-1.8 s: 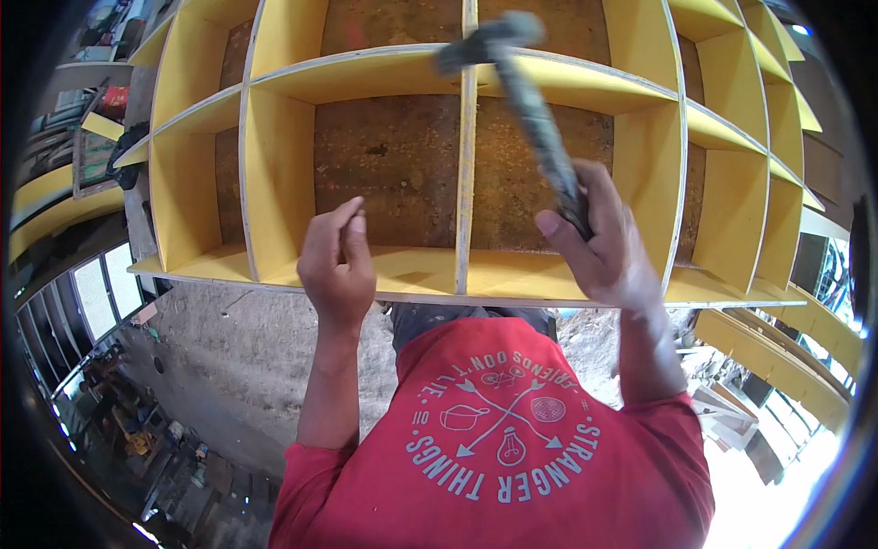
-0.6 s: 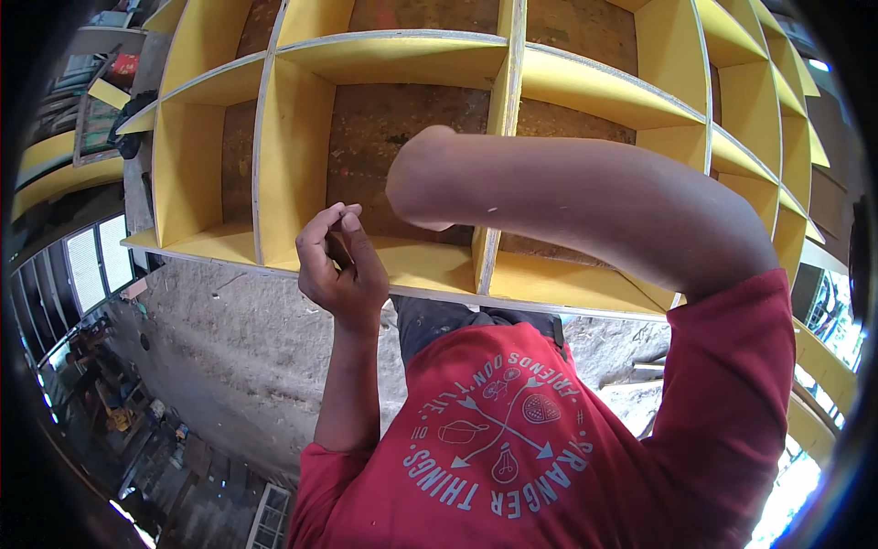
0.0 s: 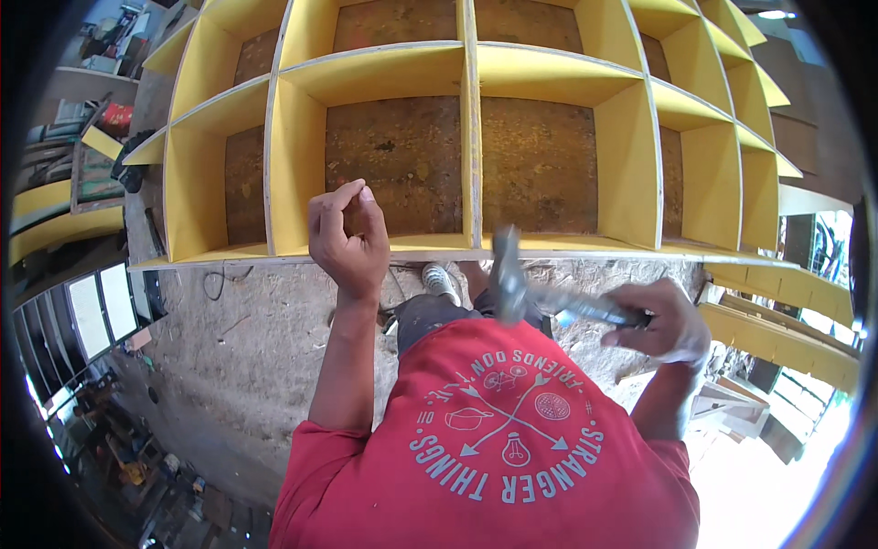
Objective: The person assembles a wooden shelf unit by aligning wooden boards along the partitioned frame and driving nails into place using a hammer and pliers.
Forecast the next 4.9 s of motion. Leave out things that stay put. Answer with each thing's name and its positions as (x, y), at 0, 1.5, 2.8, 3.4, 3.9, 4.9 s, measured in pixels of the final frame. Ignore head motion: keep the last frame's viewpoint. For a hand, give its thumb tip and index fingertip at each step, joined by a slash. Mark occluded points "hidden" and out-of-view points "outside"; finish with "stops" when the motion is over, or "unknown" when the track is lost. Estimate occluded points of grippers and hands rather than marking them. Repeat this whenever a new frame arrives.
claw hammer: (565, 302) (500, 291) (500, 304) (503, 295) (504, 306) (499, 283)
left hand: (361, 192)/(356, 184) (460, 253)/(462, 246) (462, 239)/(463, 237) (463, 237)/(464, 236) (363, 228)/(410, 224) (372, 217)/(388, 226)
right hand: (602, 347)/(604, 305) (521, 324)/(529, 308) (533, 315)/(526, 297) (532, 308)/(525, 295) (531, 333)/(538, 316) (539, 290)/(528, 280)

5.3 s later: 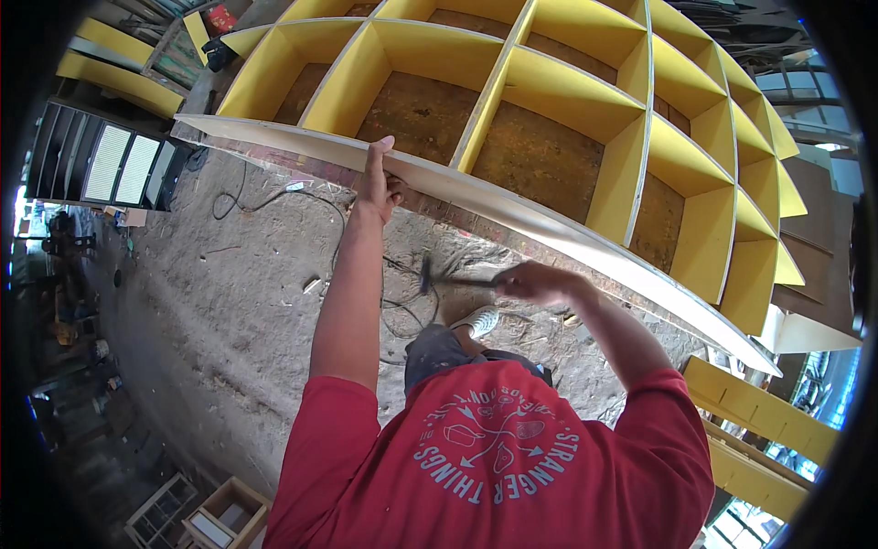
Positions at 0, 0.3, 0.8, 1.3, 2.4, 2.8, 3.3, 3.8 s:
claw hammer: (464, 281) (460, 276) (471, 279) (461, 299) (461, 325) (453, 322) (513, 329) (473, 322)
left hand: (388, 138)/(396, 158) (390, 137)/(395, 158) (390, 136)/(397, 157) (388, 138)/(395, 160) (386, 136)/(395, 158) (390, 137)/(400, 162) (408, 257)/(421, 254) (419, 246)/(425, 252)
right hand: (496, 294)/(494, 288) (495, 289)/(495, 288) (509, 283)/(509, 282) (498, 306)/(497, 303) (501, 316)/(498, 314) (495, 336)/(494, 327) (527, 363)/(538, 361) (468, 343)/(482, 349)

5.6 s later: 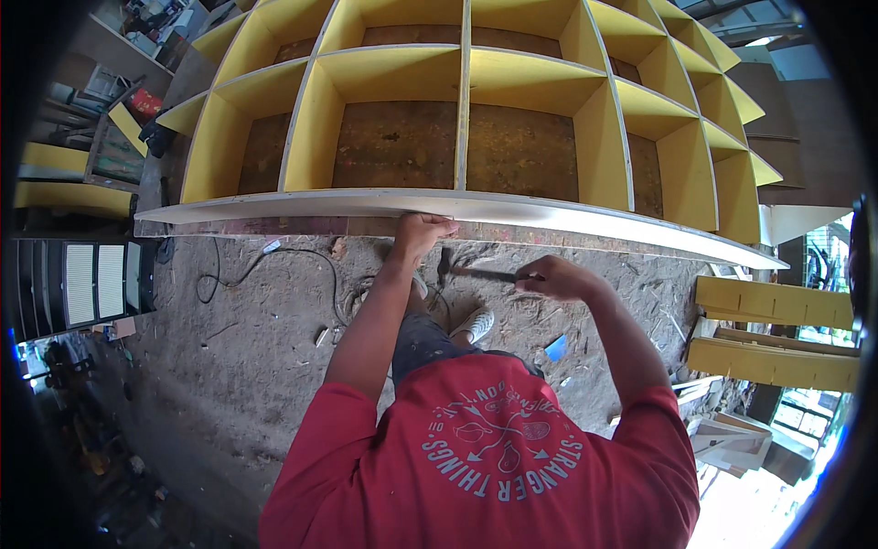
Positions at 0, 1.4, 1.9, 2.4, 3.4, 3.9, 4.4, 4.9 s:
claw hammer: (483, 274) (481, 278) (478, 302) (484, 249) (487, 246) (484, 344) (486, 240) (476, 325)
left hand: (455, 224)/(453, 219) (383, 172)/(379, 177) stops
right hand: (518, 283)/(516, 278) (520, 280)/(515, 277) (516, 301)/(511, 296) (521, 267)/(517, 263) (527, 268)/(521, 265) (518, 330)/(508, 325) (522, 264)/(508, 255) (510, 317)/(494, 305)

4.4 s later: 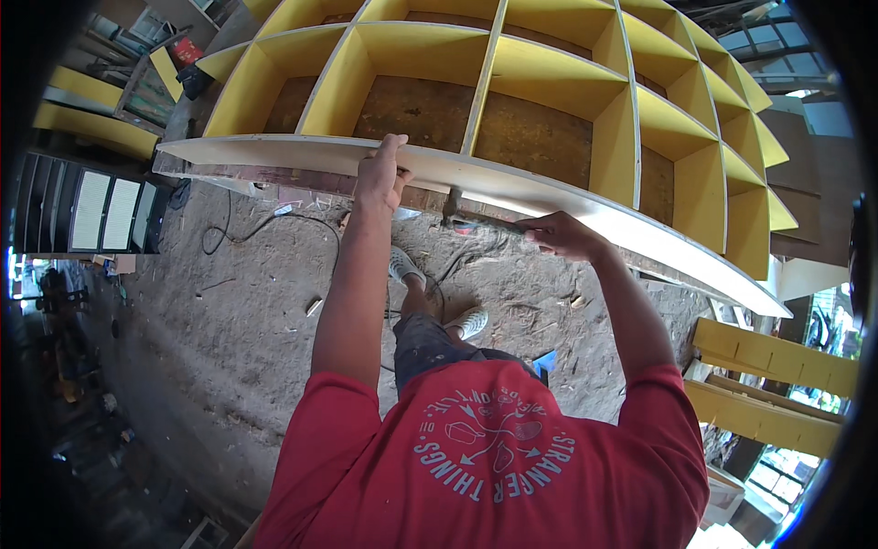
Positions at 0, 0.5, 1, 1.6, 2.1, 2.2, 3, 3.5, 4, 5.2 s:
claw hammer: (487, 221) (462, 304) (488, 223) (468, 297) (470, 232) (460, 287) (431, 294) (308, 250) (221, 197) (176, 158)
long-handled pincer pliers: (191, 129) (191, 129) (191, 129) (191, 129) (191, 129) (191, 129) (191, 129) (191, 129) (191, 129) (141, 152)
left hand: (401, 136)/(399, 144) (400, 134)/(400, 140) (402, 135)/(402, 141) (400, 136)/(399, 144) (403, 134)/(399, 142) (401, 136)/(397, 144) (415, 137)/(413, 150) (276, 206)/(288, 200) (193, 191)/(197, 190) (159, 171)/(163, 160)
right hand: (518, 249)/(507, 240) (498, 301)/(484, 289) (515, 266)/(514, 266) (509, 289)/(505, 286) (506, 255)/(501, 251) (502, 276)/(496, 272) (460, 312)/(461, 300) (313, 263)/(320, 250) (228, 212)/(240, 199) (171, 181)/(185, 173)

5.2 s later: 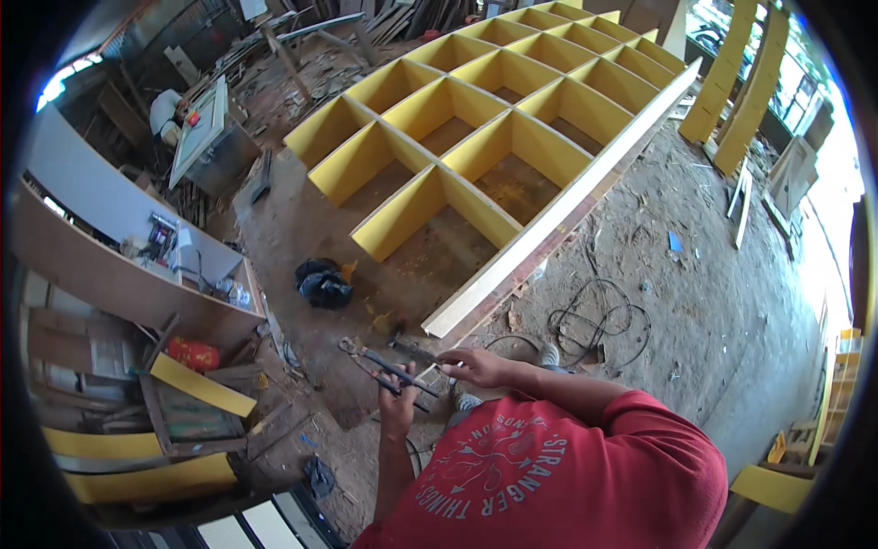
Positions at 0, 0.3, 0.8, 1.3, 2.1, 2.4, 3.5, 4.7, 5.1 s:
long-handled pincer pliers: (386, 372) (517, 311) (702, 230) (668, 189) (637, 174) stops
left hand: (411, 385)/(403, 370) (525, 350)/(526, 321) (661, 250)/(651, 224) (626, 134)/(614, 121) (617, 151)/(592, 146) stops
right hand: (446, 371)/(444, 357) (520, 372)/(502, 359) (687, 272)/(679, 257) (658, 212)/(655, 217) (632, 197)/(625, 203) (635, 194)/(631, 202) stops

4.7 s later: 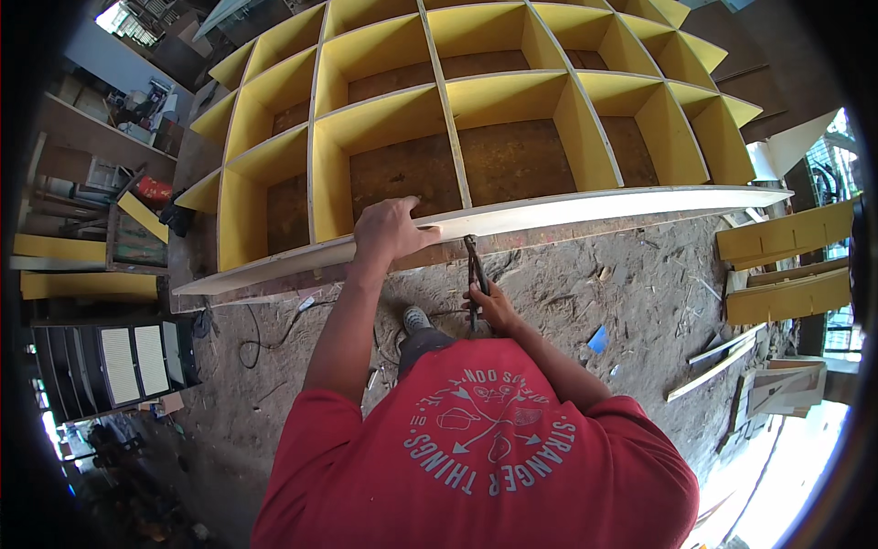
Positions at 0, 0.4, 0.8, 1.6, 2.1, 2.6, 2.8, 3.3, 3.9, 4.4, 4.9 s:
right hand: (471, 286)/(467, 286) (473, 287)/(472, 288) (477, 285)/(479, 293) (472, 283)/(462, 288) (489, 280)/(481, 290) (485, 272)/(491, 293) (489, 274)/(494, 291) (486, 272)/(493, 292) (480, 274)/(470, 292) (482, 280)/(481, 293) (493, 301)/(490, 293)

